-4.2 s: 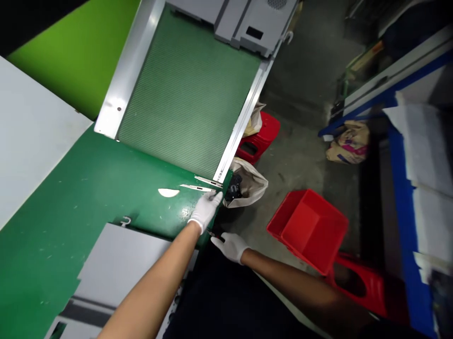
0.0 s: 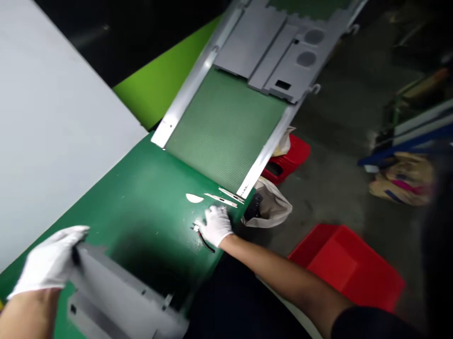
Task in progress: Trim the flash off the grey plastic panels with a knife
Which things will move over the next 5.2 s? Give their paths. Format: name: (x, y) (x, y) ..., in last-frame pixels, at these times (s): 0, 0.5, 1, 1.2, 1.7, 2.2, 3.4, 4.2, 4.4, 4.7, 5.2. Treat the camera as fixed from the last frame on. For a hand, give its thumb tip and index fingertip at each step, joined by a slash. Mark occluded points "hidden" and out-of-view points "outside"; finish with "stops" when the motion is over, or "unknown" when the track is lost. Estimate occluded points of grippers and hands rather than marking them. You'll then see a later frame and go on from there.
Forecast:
black-handled side cutters: (204, 235) (202, 244) stops
slim metal knife: (222, 200) (214, 222) outside outside outside outside outside outside outside outside outside

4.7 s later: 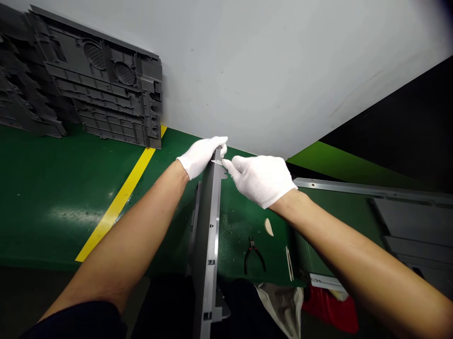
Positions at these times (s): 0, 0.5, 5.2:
grey plastic panel: (209, 241) (207, 241) (234, 246)
slim metal knife: (220, 163) (225, 175) (256, 285)
left hand: (229, 137)/(222, 154) (225, 137)/(220, 154) (239, 138)/(230, 149)
right hand: (225, 162)/(241, 173) (231, 175)/(245, 191) (276, 284)/(295, 306)

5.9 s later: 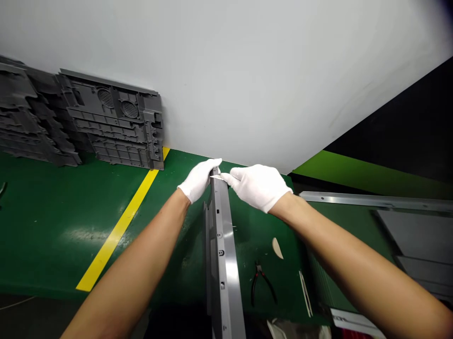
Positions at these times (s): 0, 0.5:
right hand: (220, 174)/(237, 187) (225, 183)/(243, 190)

